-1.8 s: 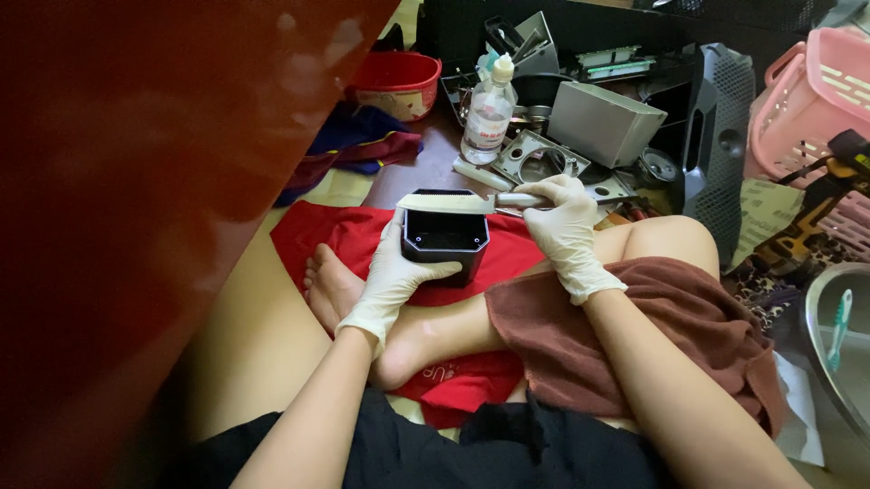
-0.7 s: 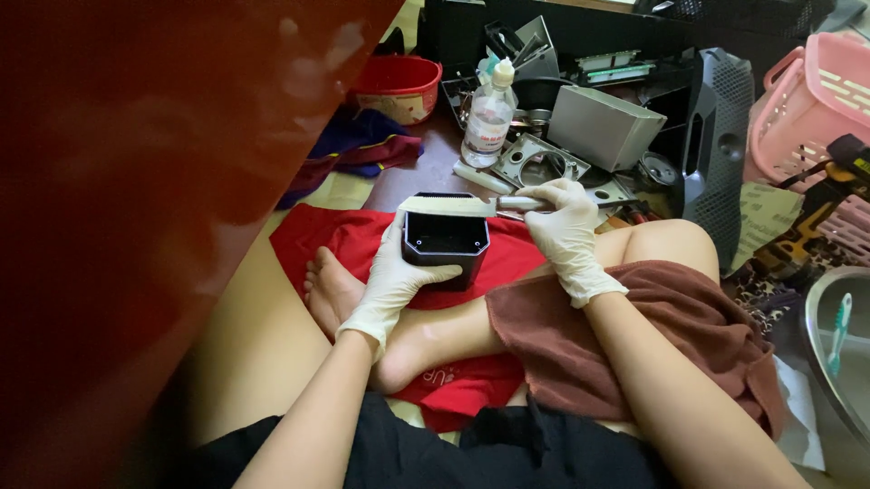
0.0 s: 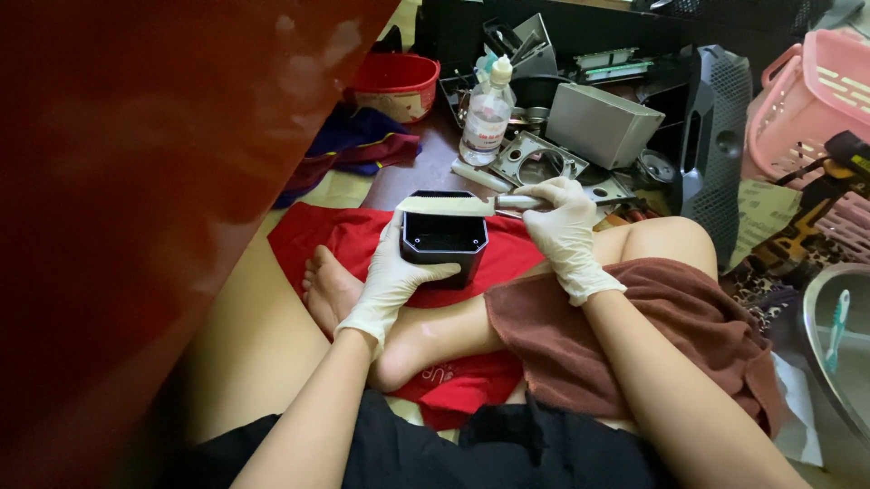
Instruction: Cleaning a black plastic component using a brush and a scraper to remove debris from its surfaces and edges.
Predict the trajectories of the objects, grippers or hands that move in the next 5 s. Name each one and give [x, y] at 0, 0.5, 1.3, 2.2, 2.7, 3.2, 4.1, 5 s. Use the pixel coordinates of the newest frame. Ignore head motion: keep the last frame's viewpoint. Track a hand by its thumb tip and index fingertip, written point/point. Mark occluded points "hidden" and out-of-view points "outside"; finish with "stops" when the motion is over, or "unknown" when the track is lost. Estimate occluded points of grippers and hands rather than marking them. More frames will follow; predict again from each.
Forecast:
serrated knife with silver handle: [493, 202] [497, 201] [495, 203] [495, 201] [494, 202] [496, 204] [499, 208] [524, 160]
right hand: [529, 213]/[517, 193] [533, 212]/[520, 192] [533, 216]/[516, 194] [531, 216]/[516, 195] [529, 214]/[515, 194] [530, 214]/[516, 194] [537, 217]/[520, 201] [528, 190]/[540, 176]

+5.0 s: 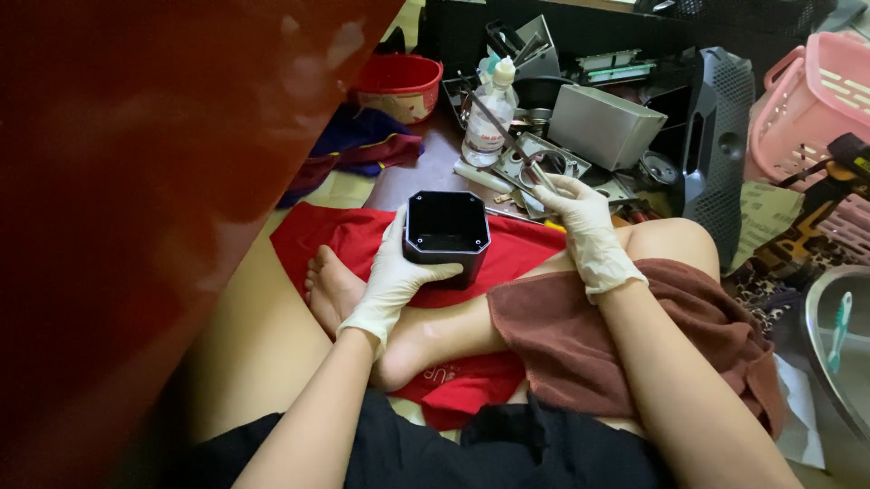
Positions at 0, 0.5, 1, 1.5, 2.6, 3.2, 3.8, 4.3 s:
black plastic box housing: [446, 238] [445, 240] [444, 238] [440, 229] [413, 209] [415, 223] [420, 219] [423, 221]
serrated knife with silver handle: [526, 159] [536, 153] [513, 171] [554, 149] [531, 235] [521, 245] [520, 232] [507, 239]
left hand: [475, 271]/[419, 201] [474, 276]/[420, 202] [475, 272]/[418, 198] [455, 279]/[405, 187] [429, 258]/[380, 164] [424, 271]/[392, 180] [437, 273]/[392, 181] [438, 274]/[396, 180]
right hand: [530, 190]/[542, 175] [545, 169]/[536, 177] [516, 196]/[517, 191] [556, 166]/[553, 166] [567, 255]/[551, 222] [568, 245]/[567, 218] [570, 198]/[583, 189] [552, 212]/[564, 202]

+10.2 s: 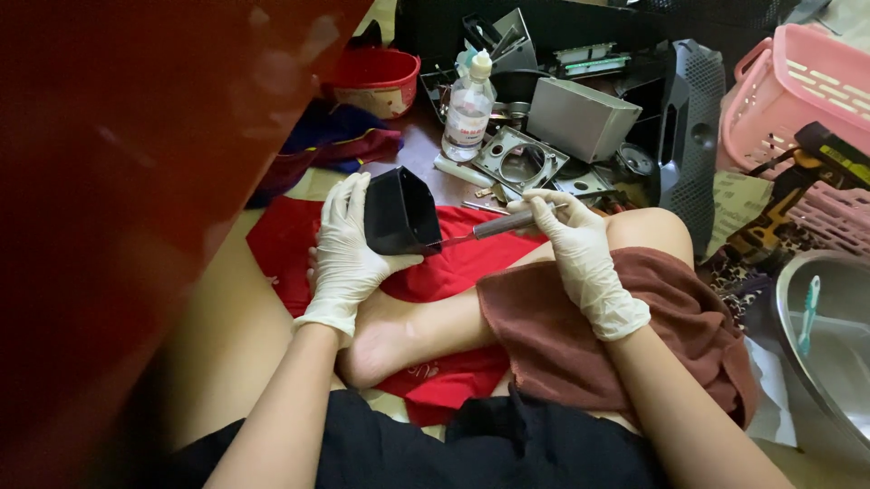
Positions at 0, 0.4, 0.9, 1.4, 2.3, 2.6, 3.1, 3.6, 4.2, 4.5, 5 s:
black plastic box housing: [401, 212] [402, 213] [402, 210] [402, 210] [402, 212] [404, 213] [403, 210] [403, 210] [404, 212] [410, 220] [416, 236]
serrated knife with silver handle: [474, 232] [461, 239] [460, 235] [469, 234] [468, 234] [462, 236] [476, 229] [471, 232] [474, 233] [460, 240] [453, 239]
left hand: [418, 264]/[367, 174] [422, 264]/[369, 173] [421, 263]/[370, 170] [421, 264]/[368, 172] [421, 265]/[372, 173] [422, 266]/[374, 170] [423, 260]/[371, 172] [421, 263]/[374, 167] [421, 264]/[375, 169] [426, 274]/[388, 174] [437, 293]/[400, 179]
right hand: [527, 198]/[524, 189] [511, 219]/[511, 205] [512, 208]/[513, 205] [523, 205]/[521, 201] [534, 195]/[527, 206] [518, 202]/[518, 209] [543, 188]/[537, 198] [539, 193]/[531, 203] [547, 192]/[541, 207] [514, 206]/[520, 219] [504, 214]/[501, 206]

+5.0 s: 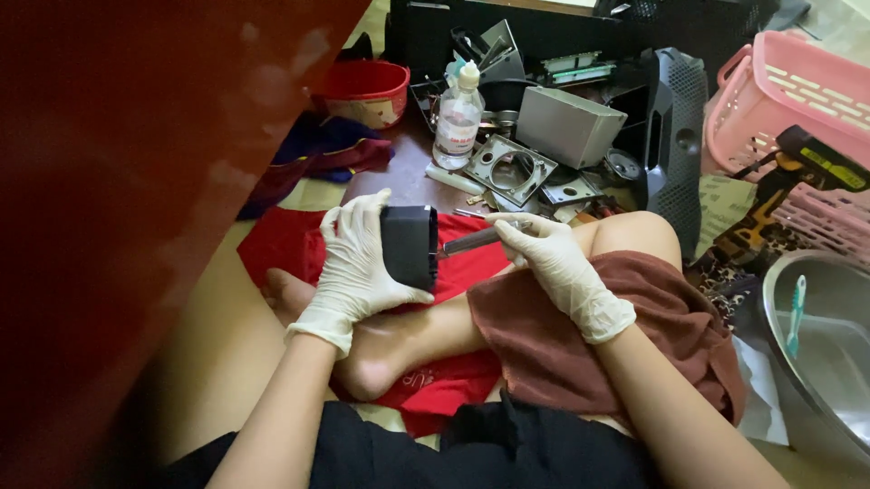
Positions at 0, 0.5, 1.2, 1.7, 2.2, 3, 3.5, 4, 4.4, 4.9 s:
black plastic box housing: [408, 246] [397, 242] [394, 236] stops
serrated knife with silver handle: [444, 249] [446, 247] [465, 243] stops
left hand: [430, 302]/[391, 191] [414, 292]/[374, 202] [417, 294]/[370, 190] [417, 291]/[368, 190] stops
right hand: [493, 222]/[491, 215] [489, 222]/[488, 223] [528, 195]/[529, 226] stops

